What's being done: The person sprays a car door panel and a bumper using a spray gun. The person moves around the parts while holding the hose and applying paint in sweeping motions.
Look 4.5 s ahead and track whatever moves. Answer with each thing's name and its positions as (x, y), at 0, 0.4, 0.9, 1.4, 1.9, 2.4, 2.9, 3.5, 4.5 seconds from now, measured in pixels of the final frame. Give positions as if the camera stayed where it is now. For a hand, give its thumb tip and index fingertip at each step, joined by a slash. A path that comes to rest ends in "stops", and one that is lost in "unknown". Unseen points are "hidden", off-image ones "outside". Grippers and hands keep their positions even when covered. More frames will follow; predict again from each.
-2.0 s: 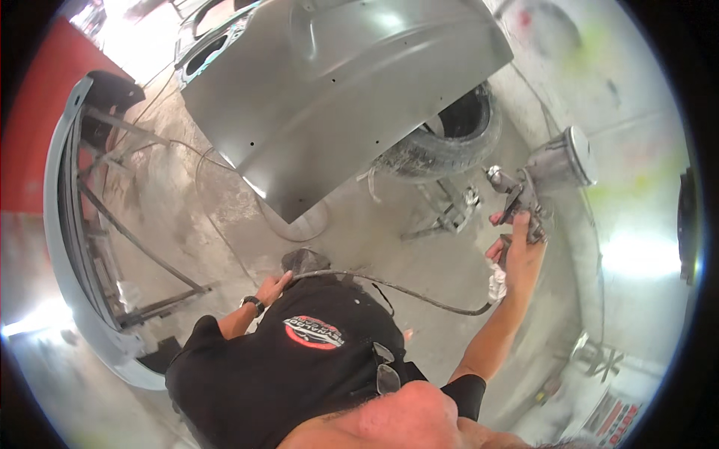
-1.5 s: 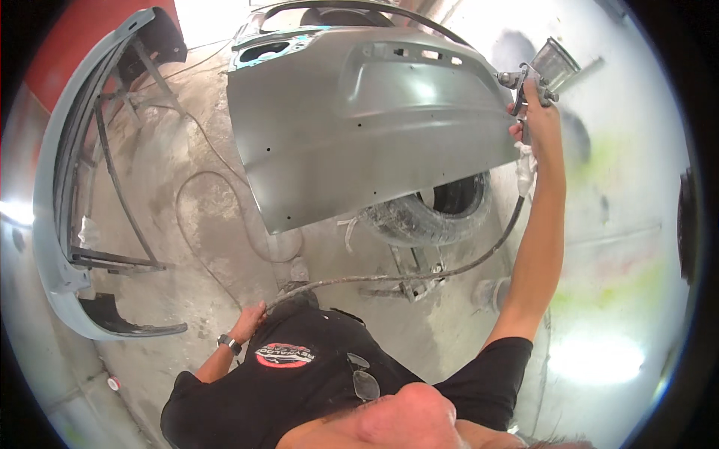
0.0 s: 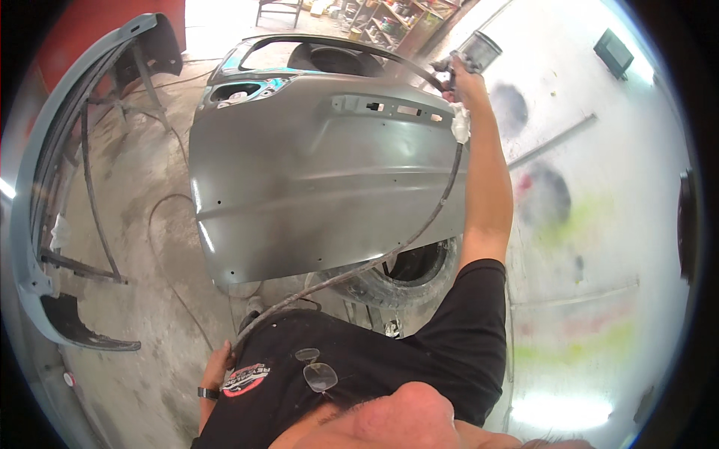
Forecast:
metal spray gun with paint cup: (466, 63) (413, 74) (475, 119) (427, 119) (498, 150) (442, 144) (486, 158) (464, 153) (376, 256)
long dark air hose: (365, 267) (361, 291) (363, 298) (357, 298) (368, 299) (359, 309) (369, 314) (371, 316) (314, 332)
left hand: (229, 342)/(233, 361) (226, 348)/(229, 367) (237, 342)/(237, 360) (235, 341)/(238, 360) (246, 333)/(251, 350) (238, 335)/(237, 353) (243, 329)/(241, 347) (242, 332)/(237, 349) (235, 338)/(226, 354)
right hand: (456, 55)/(448, 67) (419, 82)/(408, 101) (469, 126)/(460, 139) (428, 134)/(417, 149) (488, 152)/(482, 164) (444, 159)/(435, 172) (480, 168)/(474, 184) (464, 169)/(458, 183) (374, 308)/(364, 287)

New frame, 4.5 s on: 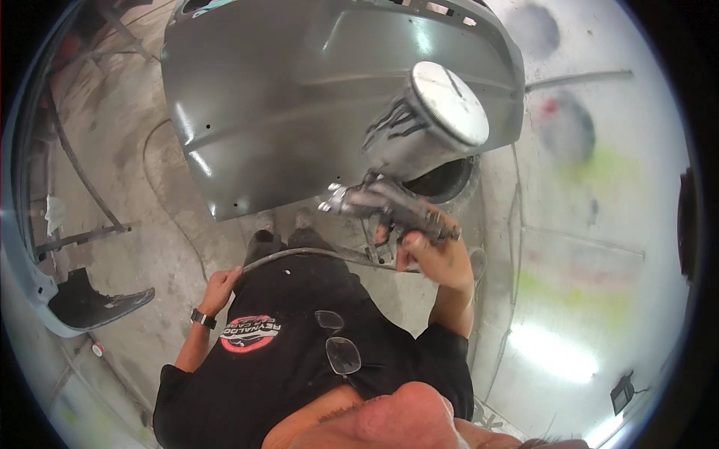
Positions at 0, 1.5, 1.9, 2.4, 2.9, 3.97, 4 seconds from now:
metal spray gun with paint cup: (402, 157) (530, 190) (351, 191) (493, 191) (425, 226) (392, 204) (413, 207)
long dark air hose: (326, 253) (355, 265) (294, 259) (350, 281) (350, 293) (321, 275) (326, 277)
right hand: (401, 232)/(385, 200) (518, 188)/(503, 194) (334, 234)/(341, 221) (486, 203)/(471, 206) (413, 251)/(404, 250) (380, 238)/(371, 238) (405, 229)/(391, 234)

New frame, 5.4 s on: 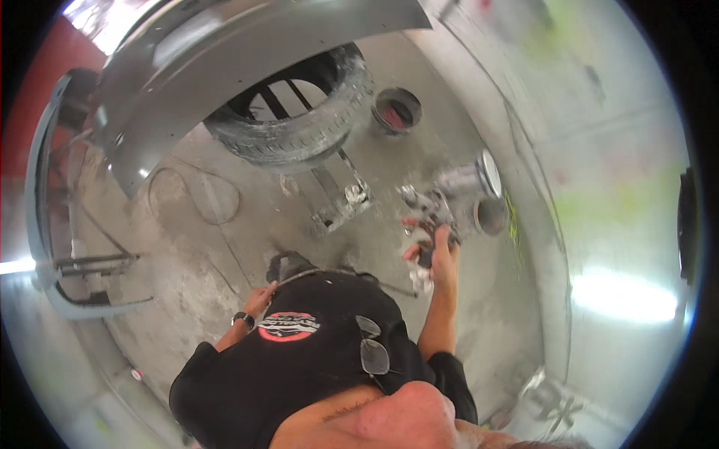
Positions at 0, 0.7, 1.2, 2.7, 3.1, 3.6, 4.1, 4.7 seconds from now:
metal spray gun with paint cup: (446, 196) (473, 153) (508, 67) outside outside outside outside outside
long dark air hose: (337, 271) (363, 231) (390, 175) (386, 121) (382, 111) (418, 111) (379, 113) (423, 117)
left hand: (273, 283)/(268, 300) (332, 235)/(320, 256) (341, 194)/(342, 217) (355, 230)/(361, 241) (351, 228)/(356, 240) (357, 212)/(358, 227) (345, 221)/(350, 237) (354, 207)/(352, 225)
right hand: (447, 223)/(420, 218) (473, 174)/(459, 179) (509, 78)/(491, 83) outside outside outside outside outside

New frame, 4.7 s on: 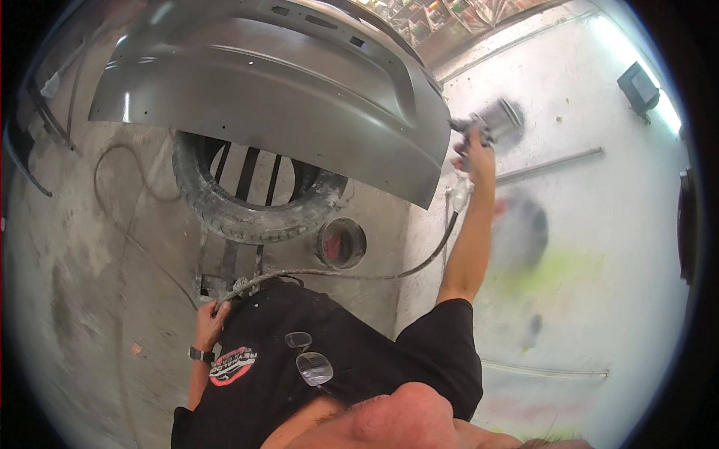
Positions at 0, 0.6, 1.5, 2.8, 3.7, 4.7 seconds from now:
metal spray gun with paint cup: (485, 125) (455, 98) (444, 118) (431, 160) (475, 223) (476, 274)
long dark air hose: (348, 276) (351, 273) (334, 279) (313, 282) (339, 298) (337, 306)
left hand: (228, 304)/(217, 316) (228, 309)/(219, 322) (224, 310)/(213, 322) (237, 306)/(227, 320) (247, 303)/(232, 317) (253, 305)/(234, 315)
right hand: (473, 126)/(462, 138) (455, 100)/(442, 115) (454, 133)/(426, 141) (425, 185)/(407, 192) (462, 231)/(450, 237) (465, 269)/(453, 275)

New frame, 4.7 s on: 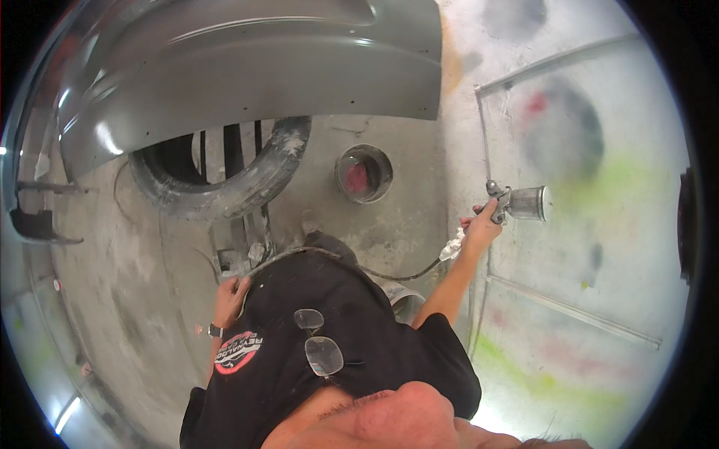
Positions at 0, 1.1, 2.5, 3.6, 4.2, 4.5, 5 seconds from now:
metal spray gun with paint cup: (510, 203) (506, 225) (514, 126) (546, 178) (520, 243) (535, 220) (544, 151)
long dark air hose: (343, 259) (337, 271) (297, 279) (385, 269) (430, 268) (443, 254) (472, 219)
left hand: (247, 279)/(234, 291) (246, 282)/(240, 290) (219, 288)/(218, 296) (287, 293)/(276, 304) (390, 263)/(363, 276) (407, 250)/(378, 261) (429, 221)/(411, 239)
right hand: (494, 198)/(481, 205) (497, 217)/(483, 220) (488, 118)/(477, 131) (536, 180)/(521, 182) (521, 255)/(503, 249) (533, 234)/(519, 232) (549, 168)/(530, 167)

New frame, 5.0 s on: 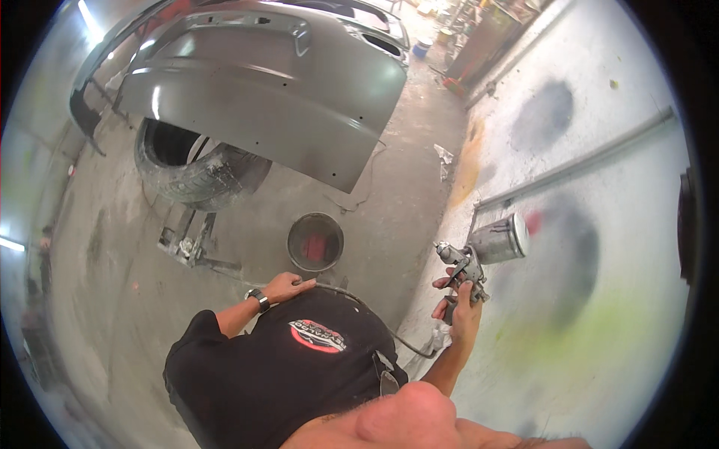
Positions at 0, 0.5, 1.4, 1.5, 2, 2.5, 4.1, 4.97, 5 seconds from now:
metal spray gun with paint cup: (476, 254) (516, 142) (494, 73) (475, 90) (510, 40) (437, 56) outside (438, 5) (440, 15)
long dark air hose: (371, 311) (408, 258) (448, 208) (450, 214) (453, 187) (445, 191) (439, 119) (446, 122) (449, 124)
left hand: (313, 283)/(291, 292) (327, 276)/(310, 289) (396, 254)/(387, 273) (398, 256)/(388, 274) (393, 247)/(385, 263) (385, 247)/(376, 263) (409, 199)/(406, 215) (427, 182)/(425, 201) (427, 182)/(425, 202)
right hand: (471, 277)/(452, 272) (504, 161)/(495, 171) (495, 99)/(487, 103) (486, 122)/(476, 124) (502, 49)/(497, 62) (451, 78)/(444, 88) outside (461, 35)/(452, 31) (465, 44)/(456, 40)

